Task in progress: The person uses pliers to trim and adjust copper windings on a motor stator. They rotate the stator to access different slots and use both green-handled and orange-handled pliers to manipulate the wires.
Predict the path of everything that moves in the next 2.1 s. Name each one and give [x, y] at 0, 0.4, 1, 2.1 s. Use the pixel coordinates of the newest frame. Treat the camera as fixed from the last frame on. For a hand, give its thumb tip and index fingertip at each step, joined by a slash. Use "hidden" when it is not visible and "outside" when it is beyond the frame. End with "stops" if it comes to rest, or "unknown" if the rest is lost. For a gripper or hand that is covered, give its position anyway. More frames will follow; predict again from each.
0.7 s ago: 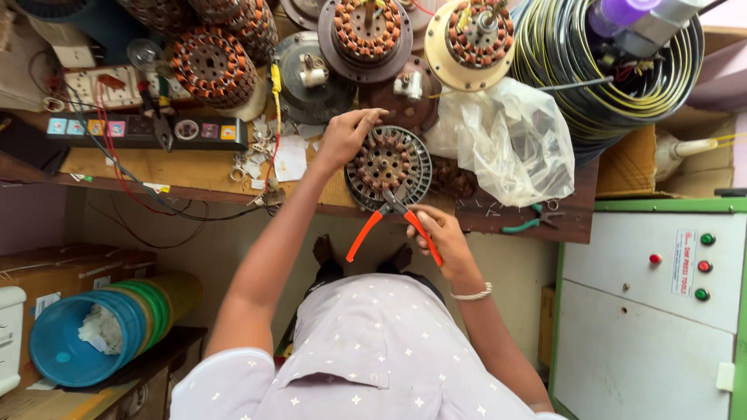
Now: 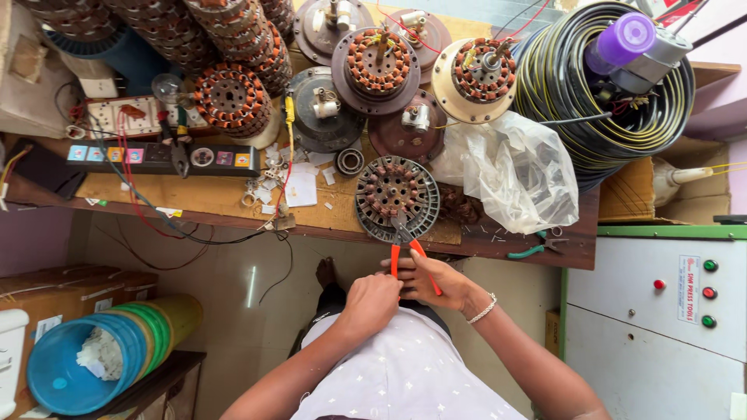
orange-handled pliers: [405, 245] [410, 239] [436, 238] [401, 245]
left hand: [401, 285]/[392, 292] [381, 253]/[383, 247] [414, 250]/[424, 253] [373, 154]/[382, 152]
right hand: [416, 248]/[389, 262] [405, 251]/[398, 263] [441, 241]/[428, 243] [430, 253]/[422, 241]

